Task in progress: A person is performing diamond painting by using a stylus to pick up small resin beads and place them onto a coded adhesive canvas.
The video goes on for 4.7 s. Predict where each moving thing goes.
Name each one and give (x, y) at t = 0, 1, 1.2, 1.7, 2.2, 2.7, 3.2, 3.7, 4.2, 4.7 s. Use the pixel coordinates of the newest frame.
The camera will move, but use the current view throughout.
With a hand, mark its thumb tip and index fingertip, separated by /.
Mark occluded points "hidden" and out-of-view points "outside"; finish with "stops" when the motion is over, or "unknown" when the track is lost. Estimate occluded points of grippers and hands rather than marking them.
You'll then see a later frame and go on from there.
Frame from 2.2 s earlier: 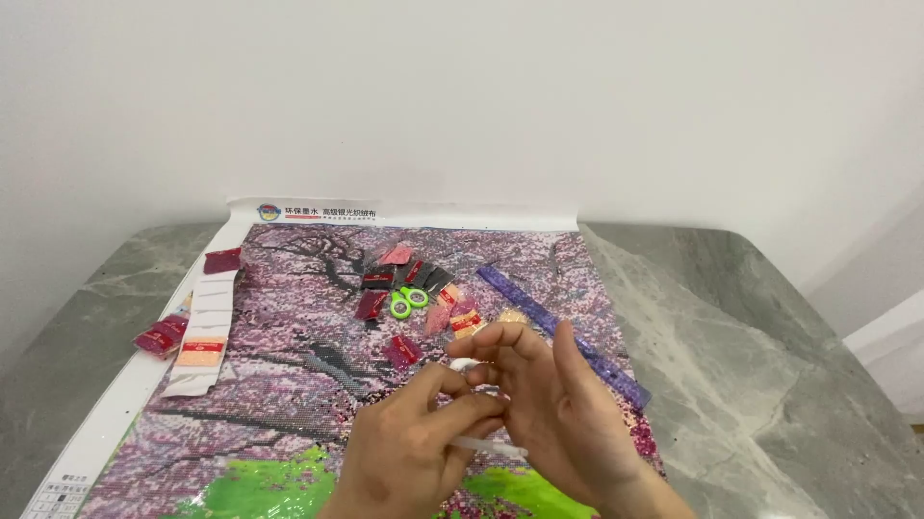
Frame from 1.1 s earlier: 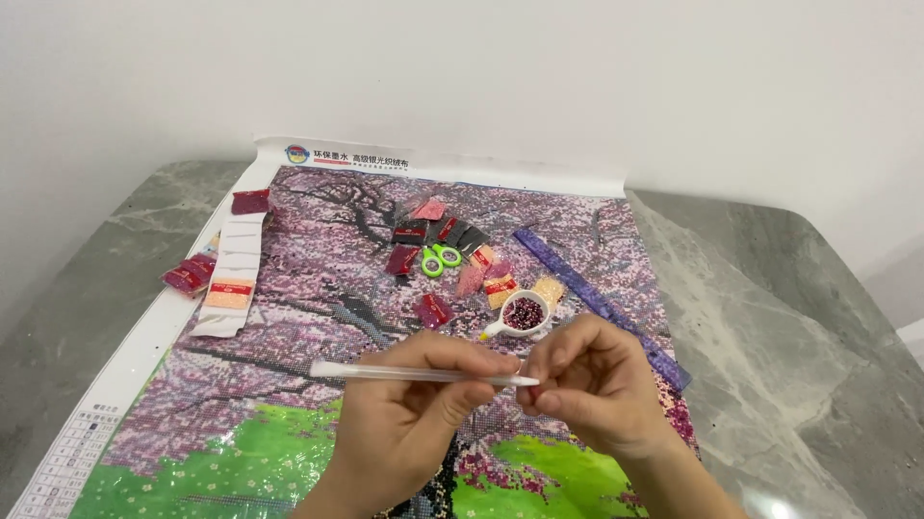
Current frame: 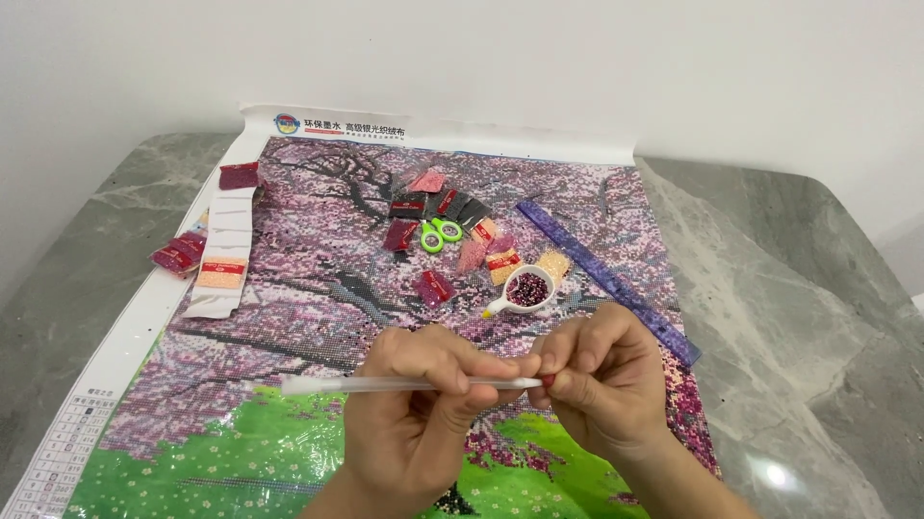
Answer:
translucent white stylus pen: (411, 383) (424, 350) (435, 342) (436, 336) (434, 331) (437, 328) (434, 327) (344, 280) (324, 264) (350, 332)
small red wax piece: (547, 379) (551, 380) (557, 377) (550, 380) (544, 370) (544, 363) (542, 361) (635, 305) hidden hidden
left hand: (481, 385)/(460, 384) (472, 363)/(452, 353) (471, 356)/(453, 344) (470, 346)/(453, 337) (471, 342)/(454, 334) (470, 335)/(454, 330) (468, 335)/(452, 329) (370, 283)/(370, 277) (353, 269)/(353, 264) (378, 345)/(382, 331)
right hand: (553, 381)/(584, 369) (555, 380)/(589, 360) (564, 376)/(593, 356) (555, 384)/(592, 363) (552, 379)/(584, 355) (556, 369)/(585, 347) (549, 370)/(583, 344) (637, 316)/(675, 286) (553, 344)/(552, 321) (537, 374)/(524, 348)

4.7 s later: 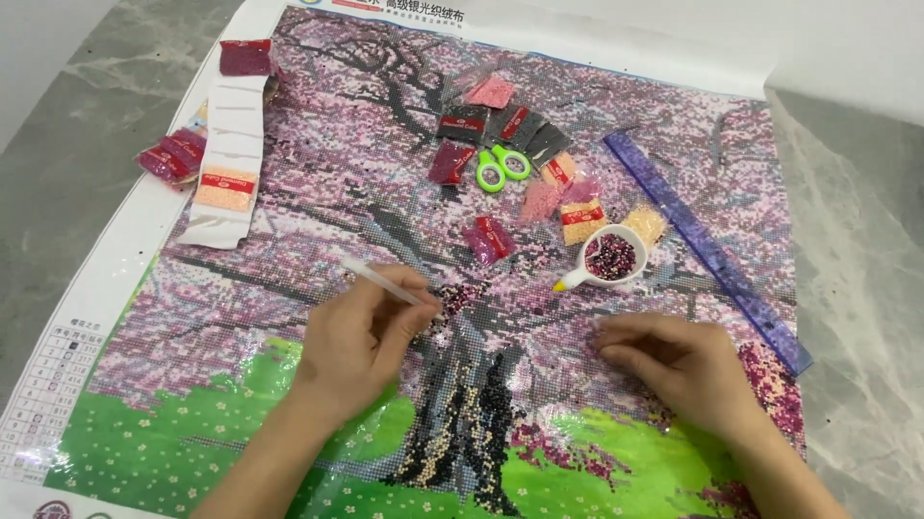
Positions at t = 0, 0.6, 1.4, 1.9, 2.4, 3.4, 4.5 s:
translucent white stylus pen: (390, 287) (431, 295) (415, 316) (385, 393) (376, 361) (408, 366) (400, 355)
left hand: (424, 307)/(430, 290) (457, 310)/(461, 300) (462, 346)/(457, 323) (448, 417)/(436, 400) (428, 372)/(428, 367) (441, 381)/(440, 375) (442, 378)/(431, 361)
right hand: (612, 360)/(600, 326) (613, 350)/(603, 326) (608, 347)/(598, 328) (601, 357)/(593, 333) (602, 356)/(599, 346) (601, 360)/(605, 351) (600, 360)/(605, 352)

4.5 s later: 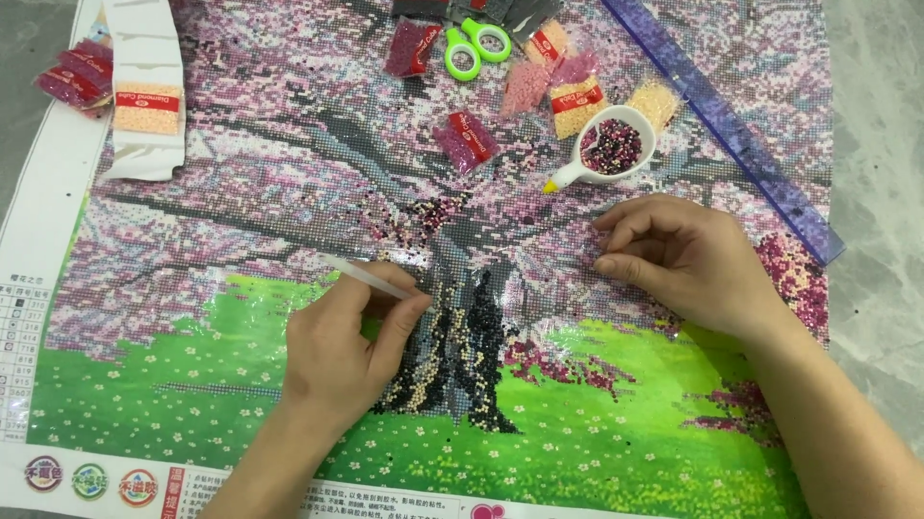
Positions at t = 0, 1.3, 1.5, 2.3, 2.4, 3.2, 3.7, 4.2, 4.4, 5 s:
translucent white stylus pen: (375, 281) (399, 289) (411, 291) (404, 314) (401, 313) (381, 277) (377, 281) (380, 281) (385, 292) (351, 283)
left hand: (424, 302)/(412, 285) (432, 306)/(429, 297) (437, 309)/(439, 296) (437, 315)/(436, 306) (436, 317)/(437, 306) (432, 305)/(419, 287) (433, 306)/(420, 297) (432, 305)/(421, 296) (432, 309)/(424, 301) (414, 297)/(413, 285)
right hand: (602, 268)/(608, 259) (593, 271)/(600, 257) (527, 341)/(515, 328) (498, 321)/(454, 313) (488, 320)/(452, 312) (507, 329)/(454, 315) (507, 329)/(452, 315) (511, 329)/(453, 316) (490, 324)/(450, 314) (515, 329)/(446, 313)

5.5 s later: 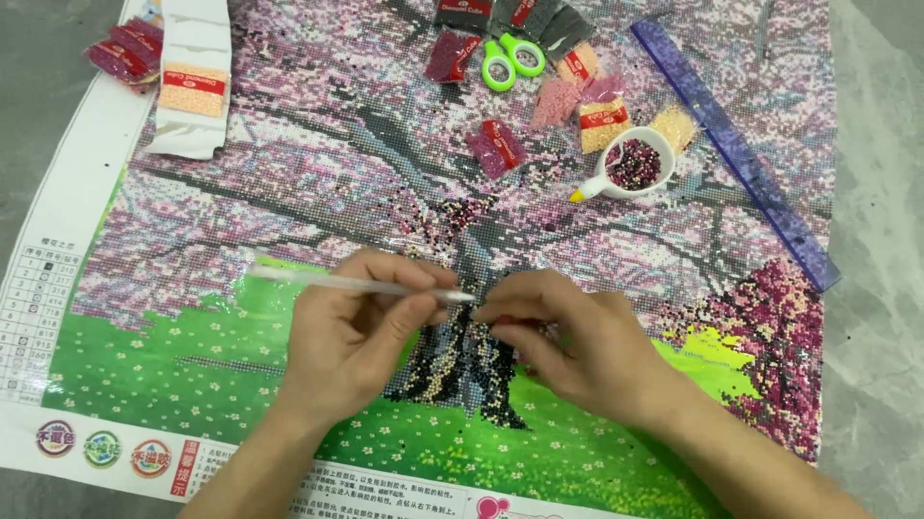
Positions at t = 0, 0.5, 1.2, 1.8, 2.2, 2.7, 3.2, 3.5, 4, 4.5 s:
translucent white stylus pen: (362, 284) (396, 333) (383, 316) (392, 251) (391, 239) (378, 232) (392, 273) (373, 289) (376, 285) (448, 320)
left hand: (433, 303)/(432, 290) (459, 341)/(465, 332) (451, 336)/(453, 329) (422, 255)/(431, 239) (425, 248)/(433, 236) (426, 249)/(422, 232) (432, 306)/(427, 277) (436, 323)/(418, 293) (443, 295)/(437, 280) (492, 325)/(491, 310)
right hand: (495, 336)/(491, 301) (501, 355)/(486, 278) (511, 331)/(494, 258) (605, 227)/(592, 203) (597, 233)/(585, 211) (594, 233)/(582, 212) (581, 241)/(570, 231) (566, 266)/(567, 259) (570, 263)/(558, 271) (575, 247)/(549, 272)

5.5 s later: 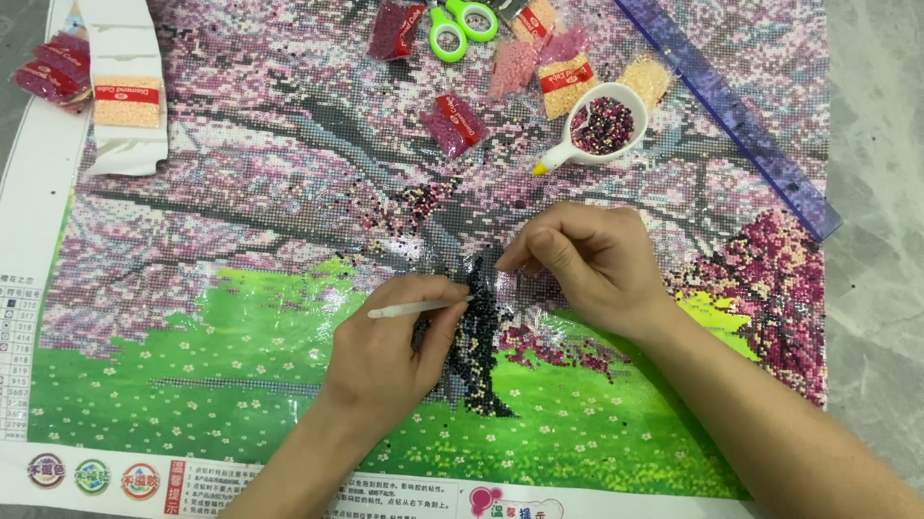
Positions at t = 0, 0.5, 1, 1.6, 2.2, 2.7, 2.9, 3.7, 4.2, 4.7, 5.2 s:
translucent white stylus pen: (419, 306) (403, 301) (305, 286) (260, 274) (290, 246) (293, 251) (295, 252) (355, 269) (352, 267) (310, 255) (387, 302)
left hand: (460, 306)/(461, 292) (454, 296)/(453, 290) (380, 265)/(372, 266) (339, 257)/(327, 250) (333, 260)/(329, 247) (330, 272)/(325, 260) (334, 268)/(328, 263) (393, 278)/(393, 272) (391, 279)/(388, 270) (369, 280)/(366, 263) (451, 311)/(446, 303)
right hand: (529, 233)/(508, 261) (508, 248)/(497, 275) (496, 295)/(488, 300) (492, 315)/(475, 289) (505, 299)/(480, 275) (505, 295)/(483, 274) (504, 296)/(481, 275) (503, 291)/(484, 272) (503, 291)/(484, 272) (504, 288)/(488, 270) (516, 266)/(496, 259)

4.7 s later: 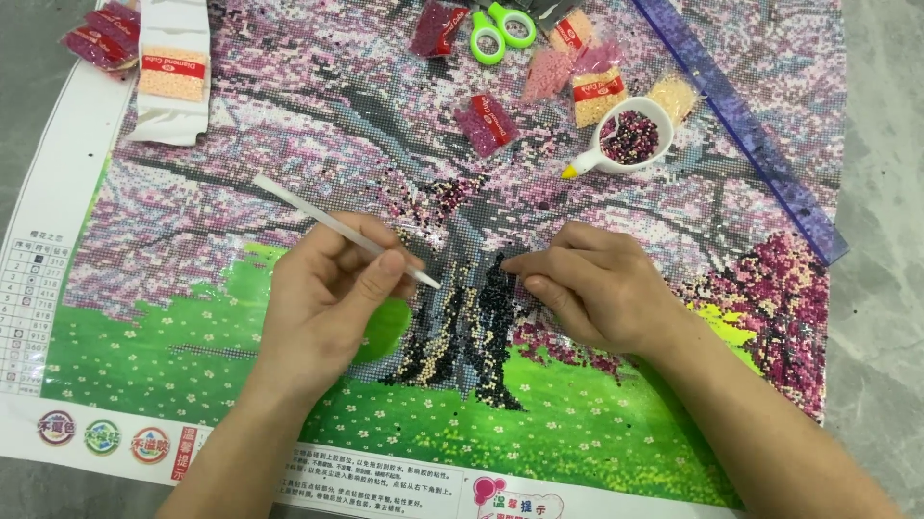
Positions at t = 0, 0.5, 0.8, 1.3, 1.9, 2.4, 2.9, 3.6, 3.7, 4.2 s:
translucent white stylus pen: (346, 232) (416, 284) (427, 284) (411, 295) (449, 283) (453, 285) (416, 261) (428, 269) (433, 275) (443, 279)
left hand: (401, 261)/(398, 245) (477, 297)/(473, 290) (466, 311)/(464, 295) (481, 317)/(473, 301) (495, 290)/(495, 277) (497, 290)/(497, 282) (477, 273)/(472, 266) (477, 281)/(478, 274) (482, 289)/(480, 277) (487, 290)/(486, 281)
right hand: (528, 280)/(512, 263) (542, 260)/(520, 253) (546, 254)/(529, 253) (544, 251)/(525, 254) (542, 248)/(524, 254) (539, 249)/(520, 256) (537, 288)/(513, 278) (527, 308)/(507, 288) (533, 300)/(512, 283) (535, 283)/(517, 276)

